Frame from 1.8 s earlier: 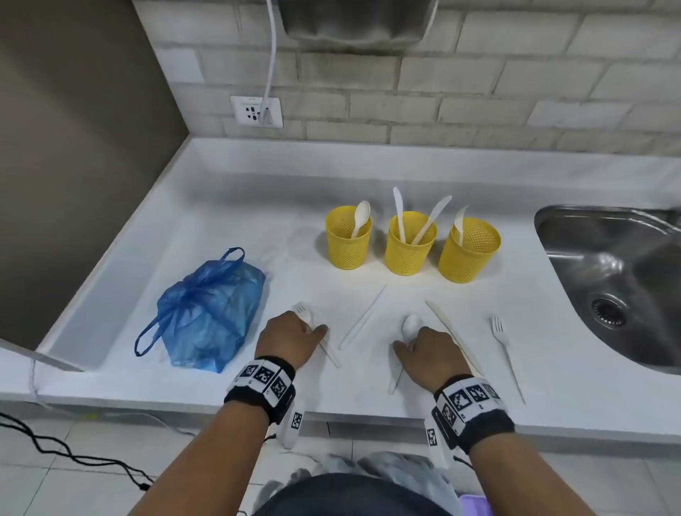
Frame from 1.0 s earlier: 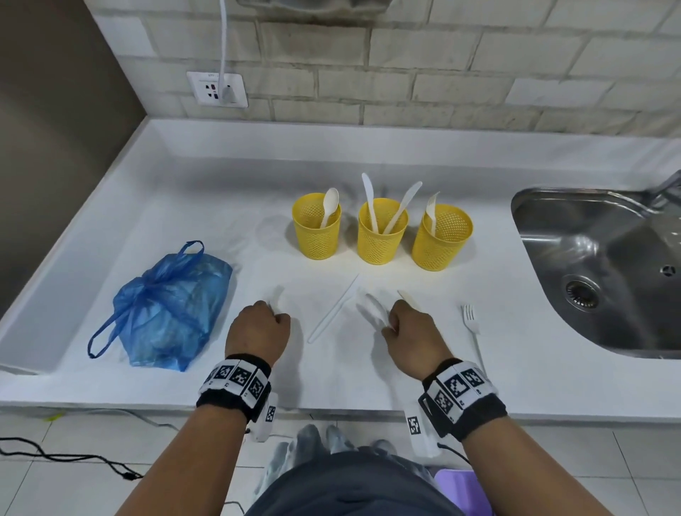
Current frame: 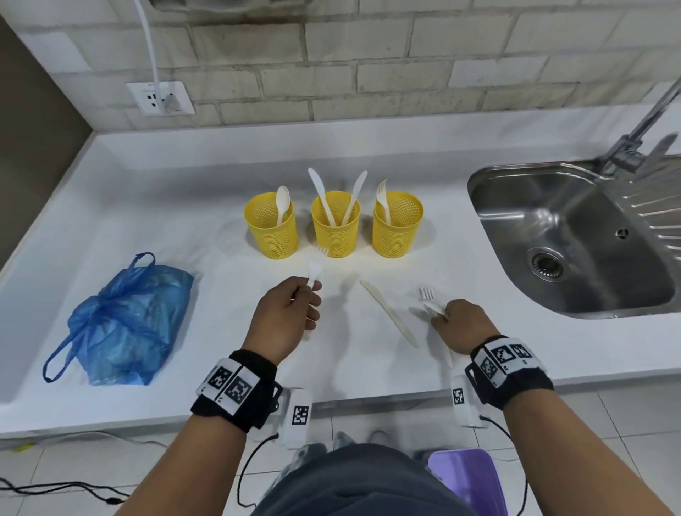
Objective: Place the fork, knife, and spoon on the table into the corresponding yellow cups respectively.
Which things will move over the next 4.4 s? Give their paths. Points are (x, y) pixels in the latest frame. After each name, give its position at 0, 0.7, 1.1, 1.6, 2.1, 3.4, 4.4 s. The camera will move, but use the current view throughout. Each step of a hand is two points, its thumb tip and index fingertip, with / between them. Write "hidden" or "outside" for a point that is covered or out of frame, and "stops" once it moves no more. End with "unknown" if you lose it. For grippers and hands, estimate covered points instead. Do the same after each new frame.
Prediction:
white plastic fork: (313, 279) (337, 297) (322, 283) (297, 275) (304, 280) (302, 261) (190, 250)
white plastic spoon: (437, 311) (360, 283) (361, 284) (381, 298) (375, 296) (369, 246) (265, 190)
white plastic knife: hidden hidden hidden (304, 294) (308, 291) (343, 263) (234, 237)
cream plastic knife: (388, 313) hidden hidden (374, 294) (373, 289) (341, 279) (240, 234)
white plastic fork: (432, 306) (339, 293) (324, 281) (299, 273) (306, 277) (302, 261) (190, 250)
left hand: (301, 290)/(318, 290) (331, 302)/(353, 300) (330, 293)/(331, 304) (309, 304)/(295, 297) (304, 304)/(294, 296) (338, 285)/(316, 277) (236, 265)/(201, 259)
right hand: (435, 316)/(447, 324) (344, 293)/(350, 305) (351, 287)/(369, 302) (388, 315)/(394, 307) (391, 318)/(389, 310) (344, 259)/(368, 265) (258, 180)/(260, 188)

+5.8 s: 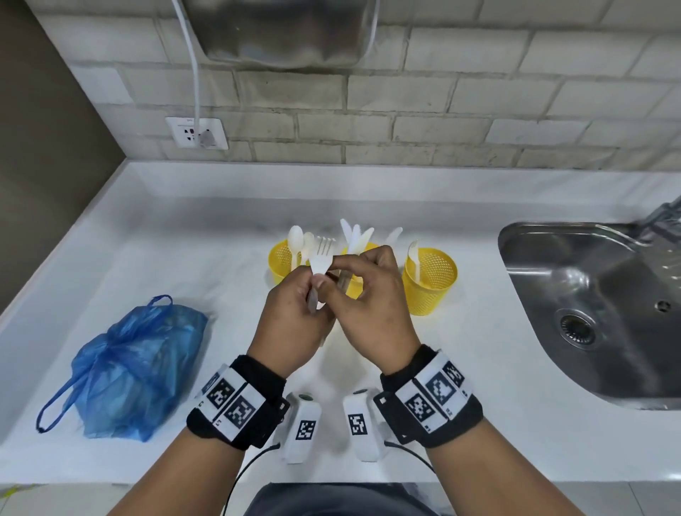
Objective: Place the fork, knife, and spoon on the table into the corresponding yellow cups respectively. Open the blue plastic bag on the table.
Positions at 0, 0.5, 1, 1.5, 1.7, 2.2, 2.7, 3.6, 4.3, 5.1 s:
white plastic fork: (317, 277) (450, 224) (459, 245) (430, 258) stops
white plastic knife: (352, 243) (360, 280) (362, 232) (374, 247) stops
cream plastic knife: (362, 244) (366, 276) (368, 226) (368, 244) stops
white plastic fork: (317, 277) (453, 224) (459, 245) (432, 258) stops
blue plastic bag: (136, 369) (136, 369) (136, 369) (136, 369) (136, 369) (136, 369) (136, 369) (136, 369) (133, 370) (251, 382)
left hand: (336, 302)/(330, 295) (363, 305)/(357, 272) (372, 243)/(376, 228) (383, 251)/(368, 222) (375, 252)/(364, 228) (366, 288)/(376, 280) (368, 284)/(378, 276) (183, 433)/(184, 411) (100, 390)/(71, 360) (233, 412)/(215, 371)
right hand: (317, 278)/(321, 267) (466, 205)/(462, 214) (468, 232)/(481, 233) (452, 252)/(457, 227) (461, 269)/(463, 243) (440, 293)/(433, 286) (438, 286)/(430, 280) (309, 368)/(300, 349) (140, 376)/(159, 326) (273, 397)/(276, 353)

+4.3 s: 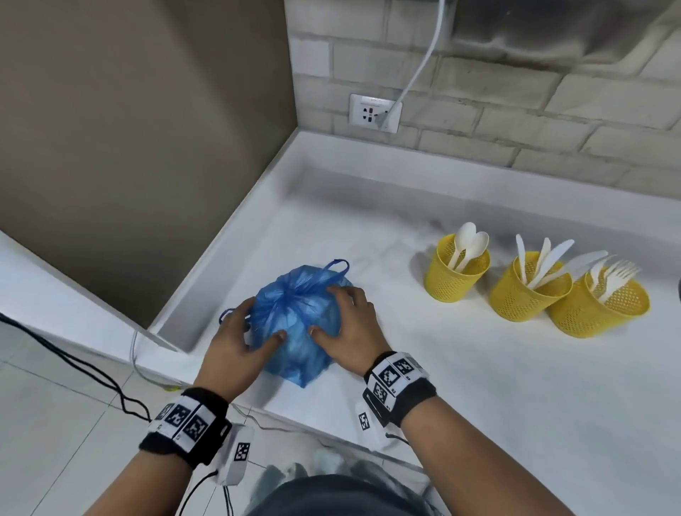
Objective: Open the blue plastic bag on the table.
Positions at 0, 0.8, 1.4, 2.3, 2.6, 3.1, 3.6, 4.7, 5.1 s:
blue plastic bag: (298, 321) (403, 365) (535, 401) (542, 403) (551, 408) (564, 408) (576, 401) (655, 417) (595, 408)
bunch of white plastic cutlery: hidden hidden hidden hidden hidden hidden (599, 394) (648, 402) (595, 399)
left hand: (282, 332)/(258, 299) (393, 388)/(377, 344) (533, 430)/(505, 379) (527, 380)/(535, 370) (525, 370)/(532, 367) (543, 372)/(539, 349) (528, 312)/(534, 316) (544, 299)/(543, 324) (535, 325)/(540, 344)
right hand: (312, 329)/(328, 288) (432, 386)/(433, 344) (578, 422)/(557, 373) (554, 396)/(556, 383) (580, 394)/(580, 396) (619, 416)/(611, 392) (636, 461)/(637, 456) outside (661, 400)/(676, 399)

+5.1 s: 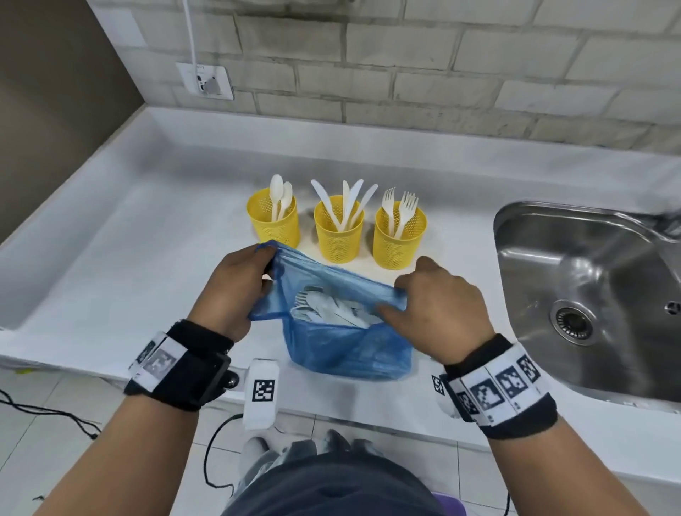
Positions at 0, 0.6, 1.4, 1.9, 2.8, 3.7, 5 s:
blue plastic bag: (340, 317) (334, 325) (340, 340) (339, 341) (313, 327) (301, 315) (304, 319)
bunch of white plastic cutlery: (334, 309) (329, 313) (341, 331) (330, 324) (308, 310) stops
left hand: (274, 251)/(284, 268) (263, 257)/(253, 291) (295, 317)/(276, 325) (294, 304)/(305, 309) (259, 299)/(270, 293) (244, 273)/(255, 281) (269, 285)/(243, 277)
right hand: (379, 300)/(403, 300) (413, 286)/(406, 281) (389, 315)/(402, 308) (399, 298)/(393, 294) (380, 313)/(376, 314) (368, 279)/(370, 299) (357, 290)/(377, 301)

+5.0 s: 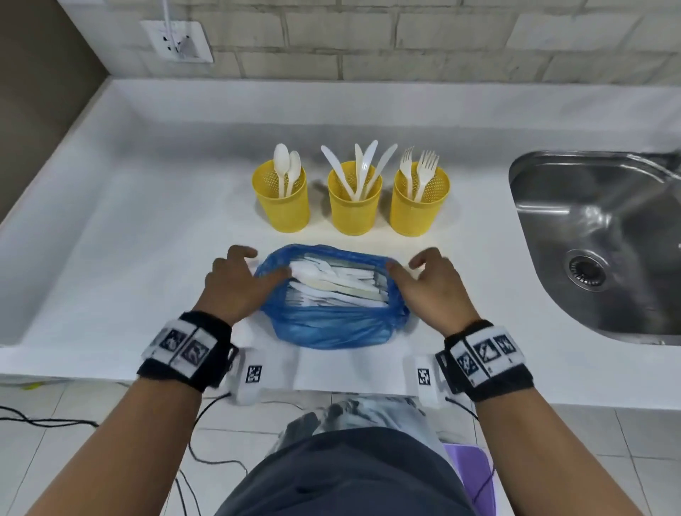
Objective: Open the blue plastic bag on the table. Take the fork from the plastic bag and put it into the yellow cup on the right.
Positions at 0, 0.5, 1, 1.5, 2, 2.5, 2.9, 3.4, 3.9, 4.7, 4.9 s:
blue plastic bag: (334, 298) (333, 296) (327, 313) (326, 297) (320, 312) (326, 299) (324, 302) (328, 301) (324, 304) stops
bunch of white plastic cutlery: (336, 284) (333, 287) (327, 309) (323, 295) (320, 313) (322, 289) (322, 294) (332, 294) (322, 296) stops
left hand: (293, 265)/(261, 261) (268, 311)/(280, 289) (273, 319)/(260, 310) (262, 332)/(275, 300) (279, 285)/(264, 262) (283, 238)/(288, 256) (289, 238)/(292, 244) (310, 286)/(278, 277) (275, 338)/(271, 322) (276, 293)/(270, 296) (297, 295)/(284, 314)
right hand: (388, 261)/(408, 270) (400, 309)/(396, 293) (379, 314)/(398, 303) (387, 323)/(388, 289) (372, 302)/(384, 282) (378, 266)/(378, 271) (377, 274)/(371, 282) (378, 297)/(390, 279) (388, 326)/(377, 300) (333, 301)/(355, 302) (322, 298)/(352, 297)

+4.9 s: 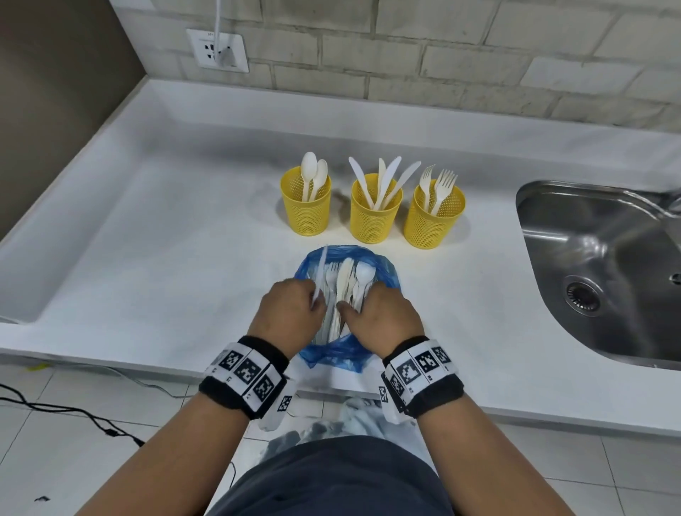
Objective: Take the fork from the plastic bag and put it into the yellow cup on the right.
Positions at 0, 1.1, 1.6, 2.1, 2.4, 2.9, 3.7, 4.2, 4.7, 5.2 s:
small bunch of white plastic forks: hidden hidden hidden hidden (374, 275) (376, 273) (364, 277) (356, 283) (352, 284) (358, 292)
left hand: (318, 294)/(306, 311) (335, 312)/(323, 313) (344, 300)/(337, 290) (343, 307)/(339, 295) (343, 300)/(336, 285) (355, 297)/(359, 278) (350, 290)/(349, 277) (346, 292)/(345, 280) (347, 301)/(353, 283) (354, 293)/(352, 265)
right hand: (341, 299)/(368, 301) (353, 300)/(368, 305) (360, 299)/(369, 300) (362, 302)/(370, 292) (361, 298)/(369, 292) (364, 295)/(366, 281) (364, 299)/(349, 300) (351, 282)/(368, 289) (348, 282)/(358, 291) (350, 284)/(366, 285)

